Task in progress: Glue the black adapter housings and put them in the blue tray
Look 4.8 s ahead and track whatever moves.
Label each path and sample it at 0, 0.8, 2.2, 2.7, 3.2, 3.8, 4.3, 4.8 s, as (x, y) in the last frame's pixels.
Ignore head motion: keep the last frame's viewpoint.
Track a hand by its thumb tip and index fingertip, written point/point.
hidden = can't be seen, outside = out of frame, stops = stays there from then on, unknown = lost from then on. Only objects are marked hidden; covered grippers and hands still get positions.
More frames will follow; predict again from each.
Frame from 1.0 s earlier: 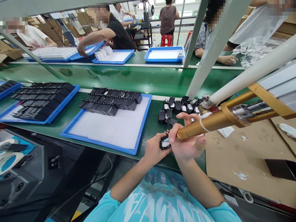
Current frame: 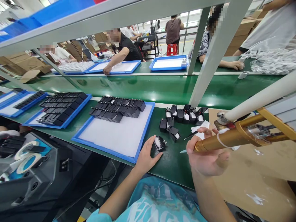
gold glue dispenser: (240, 134) (240, 134) (236, 133) (229, 133) (228, 132) (230, 132) (230, 133) (228, 134)
black adapter housing: (160, 144) (159, 144) (159, 146) (157, 147) (154, 150) (157, 149) (153, 152) (152, 152)
left hand: (159, 152)/(155, 136) (159, 151)/(156, 138) (164, 149)/(168, 141) (157, 150)/(162, 145) (156, 152)/(163, 139) (156, 154)/(165, 141) (158, 157)/(164, 151) (158, 159)/(161, 155)
right hand: (228, 153)/(211, 131) (226, 152)/(211, 131) (226, 150)/(211, 136) (222, 149)/(210, 133) stops

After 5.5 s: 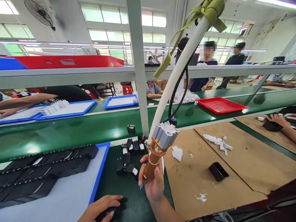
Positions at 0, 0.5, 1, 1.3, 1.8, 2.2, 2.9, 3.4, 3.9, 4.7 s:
gold glue dispenser: (156, 152) (155, 153) (158, 152) (161, 151) (163, 150) (163, 150) (164, 155) (164, 154) (162, 149) (149, 150)
black adapter housing: hidden hidden (116, 205) (117, 210) (90, 192) (61, 182) (80, 165) stops
black adapter housing: (131, 129) (131, 129) (131, 129) (131, 129) (131, 129) (131, 129) (83, 136) (84, 132) (115, 207) (116, 204)
right hand: (157, 165)/(150, 158) (156, 166)/(149, 159) (157, 165)/(150, 158) (160, 167)/(152, 160) (160, 167)/(153, 154) (160, 167)/(154, 154) (162, 168)/(156, 152) (161, 168)/(154, 153) (157, 167)/(151, 156) (138, 173)/(135, 159)

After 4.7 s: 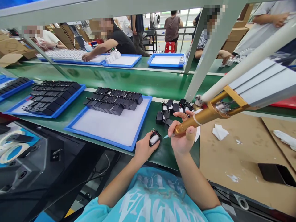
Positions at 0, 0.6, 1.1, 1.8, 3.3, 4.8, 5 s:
gold glue dispenser: (213, 110) (213, 111) (209, 111) (208, 111) (222, 115) (220, 113) (220, 115)
black adapter housing: (154, 139) (157, 142) (159, 140) (162, 140) (158, 142) (147, 133) (136, 121)
left hand: (159, 141)/(155, 133) (160, 144)/(158, 134) (161, 142)/(160, 131) (165, 141)/(164, 131) (163, 140)/(164, 134) (143, 126)/(148, 122) (136, 119)/(134, 111)
right hand: (191, 126)/(187, 114) (189, 127)/(183, 119) (188, 127)/(184, 113) (188, 129)/(183, 112) (208, 129)/(198, 118) (208, 129)/(201, 115) (208, 129)/(201, 113)

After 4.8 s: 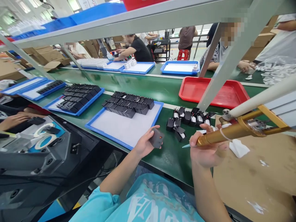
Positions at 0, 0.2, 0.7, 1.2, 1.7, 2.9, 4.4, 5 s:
gold glue dispenser: (240, 128) (240, 129) (238, 128) (236, 128) (226, 128) (237, 128) (235, 127) (246, 129)
black adapter housing: (156, 139) (145, 125) (139, 109) hidden hidden hidden hidden hidden
black adapter housing: (170, 124) (170, 124) (170, 124) (165, 126) (163, 145) (167, 151) (169, 147) (167, 144)
left hand: (154, 132)/(159, 127) (148, 124)/(146, 116) (145, 116)/(143, 106) (167, 133)/(171, 121) (161, 149)/(170, 141) (172, 155)/(170, 144) (171, 151)/(171, 140) (173, 146)/(175, 140)
right hand: (225, 143)/(217, 126) (225, 143)/(218, 125) (224, 143)/(216, 127) (224, 142)/(212, 130) (221, 142)/(211, 131) (209, 142)/(202, 126) (215, 143)/(202, 124) (229, 144)/(216, 128)

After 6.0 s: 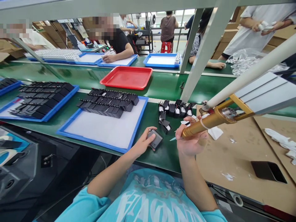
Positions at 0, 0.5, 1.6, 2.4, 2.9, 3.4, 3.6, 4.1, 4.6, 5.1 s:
gold glue dispenser: (218, 115) (220, 117) hidden hidden (210, 123) (218, 119) (219, 120) (220, 118) (212, 116) (205, 118)
black adapter housing: (155, 139) (144, 129) hidden hidden hidden hidden hidden hidden hidden hidden
black adapter housing: (183, 88) (183, 88) (162, 87) (145, 141) (146, 146) (146, 138) (148, 143) (150, 143) (155, 142) (157, 142)
left hand: (155, 134)/(158, 128) (140, 126)/(141, 117) (170, 93)/(158, 82) (153, 155)/(155, 127) (159, 146)/(155, 138) (153, 136)/(152, 136) (146, 133)/(152, 133) (145, 134)/(148, 134) (158, 147)/(155, 140) (159, 146)/(158, 137)

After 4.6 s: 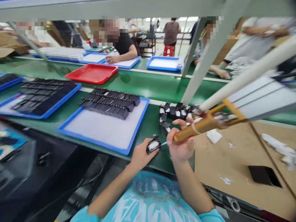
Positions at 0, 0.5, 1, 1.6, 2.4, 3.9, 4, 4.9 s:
gold glue dispenser: (210, 121) (204, 123) (212, 123) (212, 123) (210, 124) (231, 122) (234, 120) (227, 94)
black adapter housing: (154, 145) (154, 145) (153, 147) (155, 147) (159, 148) (155, 141) (157, 143) (159, 147)
left hand: (156, 150)/(153, 143) (158, 149)/(157, 140) (157, 151)/(157, 140) (158, 151)/(157, 141) (163, 152)/(162, 142) (159, 145)/(156, 137) (159, 147)/(158, 139) (157, 152)/(158, 139)
right hand: (192, 138)/(186, 122) (192, 138)/(185, 123) (190, 139)/(183, 125) (193, 139)/(183, 122) (190, 138)/(178, 123) (208, 136)/(210, 125) (209, 132)/(213, 123) (200, 132)/(203, 128)

